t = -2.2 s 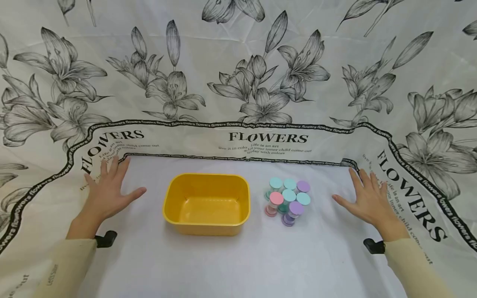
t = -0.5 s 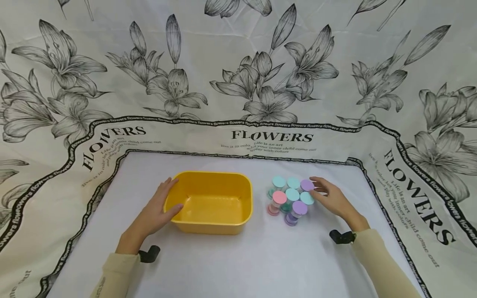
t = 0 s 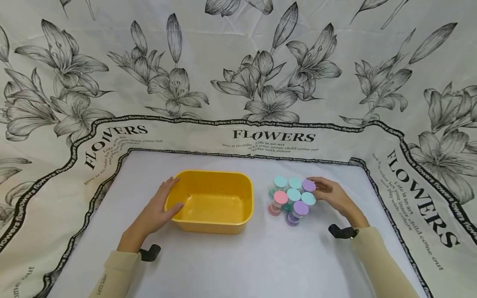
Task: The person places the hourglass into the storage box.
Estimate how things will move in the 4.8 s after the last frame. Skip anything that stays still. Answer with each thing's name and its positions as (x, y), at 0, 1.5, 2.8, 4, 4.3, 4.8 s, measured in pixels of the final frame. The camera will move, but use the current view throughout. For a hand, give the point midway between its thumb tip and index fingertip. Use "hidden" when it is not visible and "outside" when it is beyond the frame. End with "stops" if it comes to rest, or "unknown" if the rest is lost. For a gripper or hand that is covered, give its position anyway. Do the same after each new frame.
purple hourglass: (307, 189) (291, 147) (207, 170) (192, 195) stops
right hand: (315, 185) (303, 139) (215, 163) (199, 191) (198, 196) (197, 192)

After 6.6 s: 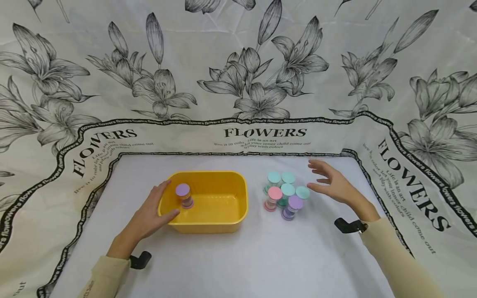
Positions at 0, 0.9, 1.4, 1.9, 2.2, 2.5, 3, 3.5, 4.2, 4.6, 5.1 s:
mint green hourglass: (301, 195) (301, 195) (302, 195) (309, 184) (308, 178) (308, 173) (295, 161) (264, 161) (234, 166) (215, 176) (203, 190)
right hand: (314, 172) (308, 193) (310, 192) (319, 180) (319, 173) (318, 168) (305, 155) (275, 155) (242, 159) (222, 169) (211, 185)

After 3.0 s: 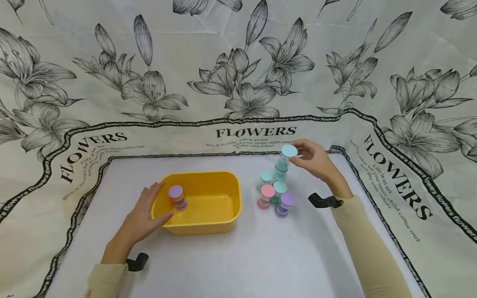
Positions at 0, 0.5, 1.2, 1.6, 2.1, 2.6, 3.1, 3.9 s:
mint green hourglass: (285, 158) (256, 160) (226, 166) (207, 175) (197, 191) (192, 198) stops
right hand: (296, 153) (266, 153) (234, 159) (214, 168) (203, 185) (198, 193) (199, 192) (217, 168)

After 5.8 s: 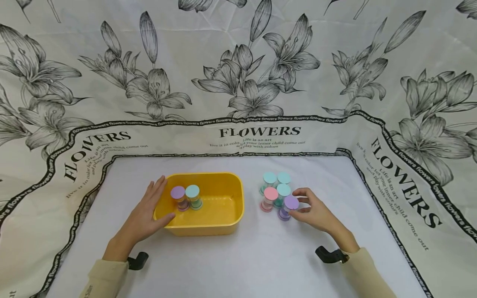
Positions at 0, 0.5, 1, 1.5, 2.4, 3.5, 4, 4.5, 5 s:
purple hourglass: (288, 209) (288, 208) (290, 208) (284, 195) (226, 177) (206, 194) stops
right hand: (298, 202) (296, 205) (299, 203) (292, 190) (233, 172) (213, 191) stops

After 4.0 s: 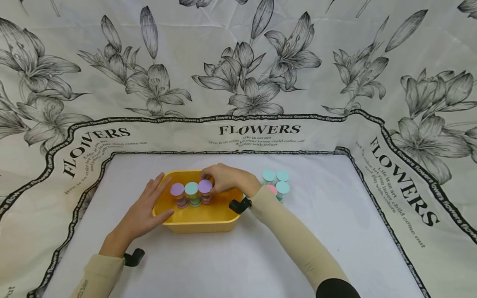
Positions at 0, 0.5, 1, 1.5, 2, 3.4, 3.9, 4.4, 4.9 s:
mint green hourglass: (282, 179) (282, 179) (282, 179) (282, 179) (282, 179) (282, 179) (283, 179) (289, 174) (289, 165)
right hand: (213, 189) (213, 191) (213, 190) (223, 179) (278, 165) (289, 177) (291, 176) (298, 171) (298, 160)

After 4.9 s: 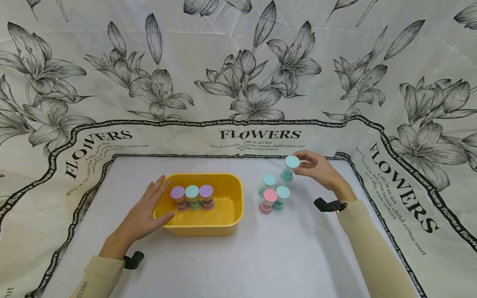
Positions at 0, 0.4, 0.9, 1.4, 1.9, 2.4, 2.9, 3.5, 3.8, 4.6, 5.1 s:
mint green hourglass: (289, 169) (279, 162) (250, 163) (218, 176) (192, 194) (180, 206) (178, 213) stops
right hand: (299, 164) (289, 157) (260, 158) (227, 169) (200, 188) (187, 200) (187, 209) (184, 212) (184, 210) (216, 174) (273, 169)

